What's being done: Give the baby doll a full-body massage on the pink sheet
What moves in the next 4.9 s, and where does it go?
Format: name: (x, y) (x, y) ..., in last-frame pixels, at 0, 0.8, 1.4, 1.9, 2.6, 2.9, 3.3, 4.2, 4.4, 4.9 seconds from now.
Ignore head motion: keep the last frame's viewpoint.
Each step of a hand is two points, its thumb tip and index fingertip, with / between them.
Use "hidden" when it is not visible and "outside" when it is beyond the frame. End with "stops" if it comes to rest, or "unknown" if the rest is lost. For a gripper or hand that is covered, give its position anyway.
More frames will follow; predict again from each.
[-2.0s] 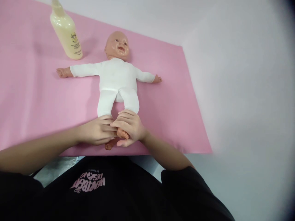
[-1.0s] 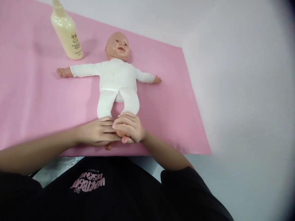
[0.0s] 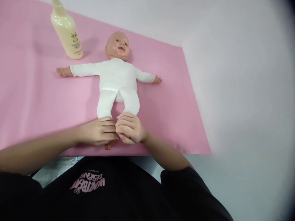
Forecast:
right hand: (117, 134)/(115, 134) (114, 144)/(111, 131) (114, 139)/(115, 133) (113, 139)/(115, 133) (114, 136)/(113, 133) (112, 138)/(112, 129) (115, 136)/(111, 128) (113, 141)/(113, 121) (112, 139)/(113, 120) (110, 140)/(114, 118)

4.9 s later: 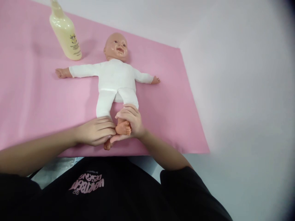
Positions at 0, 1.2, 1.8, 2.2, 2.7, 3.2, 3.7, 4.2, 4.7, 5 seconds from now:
left hand: (113, 136)/(116, 136) (109, 131)/(111, 134) (110, 130)/(111, 134) (110, 131)/(113, 134) (111, 132)/(115, 134) (111, 132)/(116, 135) (110, 133)/(115, 135) (115, 136)/(116, 136) stops
right hand: (110, 140)/(113, 118) (116, 128)/(111, 123) (115, 130)/(111, 125) (110, 142)/(115, 128) (118, 148)/(117, 130) (117, 151)/(117, 130) (123, 146)/(116, 130) (126, 137)/(115, 130) stops

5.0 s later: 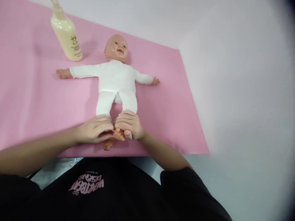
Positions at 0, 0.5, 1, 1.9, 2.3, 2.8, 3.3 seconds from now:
left hand: (116, 135)/(112, 133) (114, 134)/(119, 129) (114, 135)/(115, 131) (114, 135)/(114, 132) (112, 133)/(114, 131) (111, 125)/(115, 120) (109, 113)/(113, 104)
right hand: (125, 135)/(114, 130) (119, 126)/(111, 125) (121, 137)/(110, 125) (119, 128)/(108, 123) (116, 136)/(108, 126) (115, 120)/(109, 115) (120, 105)/(122, 94)

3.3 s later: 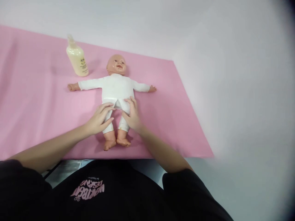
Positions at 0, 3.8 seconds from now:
baby doll in white suit: (118, 94) (111, 98)
right hand: (122, 111)/(123, 101) (124, 113)/(111, 107)

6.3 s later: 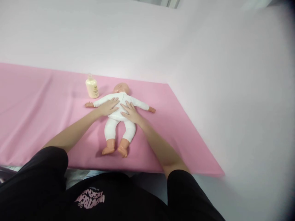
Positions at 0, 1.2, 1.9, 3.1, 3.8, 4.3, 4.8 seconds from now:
left hand: (119, 107)/(120, 101) (127, 111)/(131, 105) (127, 108)/(130, 102) (121, 104)/(117, 96) (116, 100)/(115, 96) (113, 100)/(111, 101) (113, 101)/(111, 101)
right hand: (120, 113)/(120, 104) (120, 110)/(116, 103) (121, 111)/(123, 102) (121, 114)/(125, 106) (136, 103)/(139, 100) (130, 103)/(132, 99) (112, 118)/(110, 110)

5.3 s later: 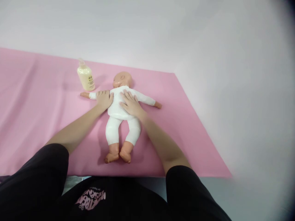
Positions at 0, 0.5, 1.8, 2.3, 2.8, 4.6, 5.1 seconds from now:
left hand: (112, 93)/(110, 93) (109, 92)/(107, 94) (126, 119)/(124, 113) (127, 121)/(124, 121) (123, 114)/(123, 115) (122, 119)/(122, 116) unknown
right hand: (120, 103)/(120, 93) (139, 96)/(140, 93) (118, 126)/(118, 118) unknown

